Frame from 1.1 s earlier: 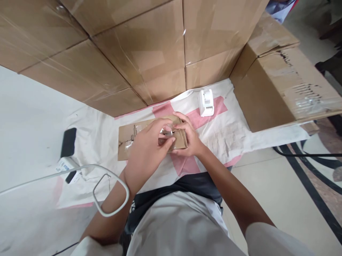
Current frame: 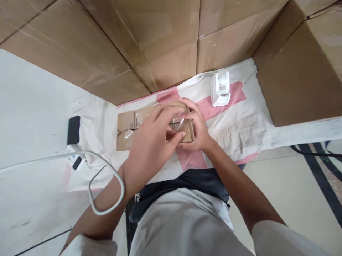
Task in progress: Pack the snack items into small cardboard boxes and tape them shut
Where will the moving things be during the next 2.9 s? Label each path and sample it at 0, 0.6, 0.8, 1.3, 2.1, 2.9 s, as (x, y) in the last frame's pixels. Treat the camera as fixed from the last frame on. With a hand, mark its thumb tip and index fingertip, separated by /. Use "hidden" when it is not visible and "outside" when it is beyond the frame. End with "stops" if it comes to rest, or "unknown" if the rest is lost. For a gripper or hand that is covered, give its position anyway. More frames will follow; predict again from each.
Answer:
small cardboard box: (154, 127) (158, 129) (159, 127) (143, 132) (153, 132) (149, 153)
strip of clear tape: (178, 124) (178, 120) (179, 119) (179, 124) (179, 132) (179, 125)
left hand: (180, 133)/(185, 113) (185, 131)/(190, 110) (187, 130)/(188, 104) (179, 120)/(178, 108) (151, 122)/(151, 109) (164, 136)/(173, 118)
right hand: (174, 152)/(178, 119) (175, 150)/(179, 119) (174, 151)/(179, 118) (177, 139)/(178, 128) (180, 134)/(181, 139) (180, 126)/(185, 136)

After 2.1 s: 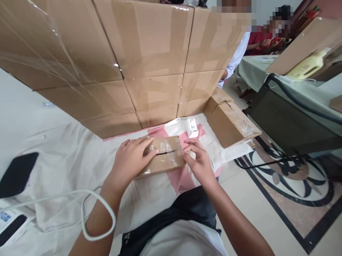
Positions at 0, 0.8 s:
small cardboard box: (156, 156) (156, 173)
left hand: (155, 148)/(153, 139) (167, 157)/(171, 144)

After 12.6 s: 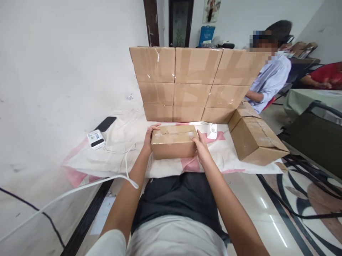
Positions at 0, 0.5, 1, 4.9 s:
small cardboard box: (174, 141) (173, 140) (171, 138) (167, 137)
right hand: (192, 137)/(199, 128) (189, 136)/(193, 129) (220, 131)/(217, 133) (213, 133)/(220, 139)

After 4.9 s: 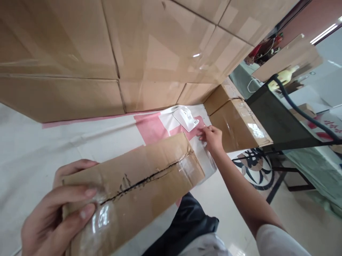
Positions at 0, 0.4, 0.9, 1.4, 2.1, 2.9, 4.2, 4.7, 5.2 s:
small cardboard box: (134, 191) (134, 189) (135, 188) (136, 187) (152, 188) (149, 195) (148, 193) (143, 199) (147, 177)
white tape dispenser: (185, 118) (185, 118) (191, 115) (187, 119) stops
strip of clear tape: hidden hidden (197, 107) (208, 111) (294, 182) (170, 148) (166, 136) (162, 136) (163, 135)
right hand: (200, 125)/(209, 133) (187, 113)/(197, 109) (193, 108)/(203, 107) (207, 112)/(208, 113) (319, 190)/(282, 180) (165, 142)/(193, 140) (167, 149)/(190, 140) (164, 151)/(161, 136) (167, 148)/(160, 137)

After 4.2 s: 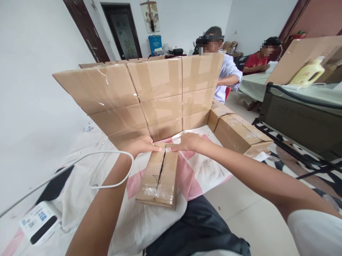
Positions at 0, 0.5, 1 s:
left hand: (161, 151)/(151, 151) (163, 147)/(164, 148) (166, 148)/(164, 147)
right hand: (167, 153)/(181, 148) (164, 153)/(167, 149) (169, 154)/(167, 150)

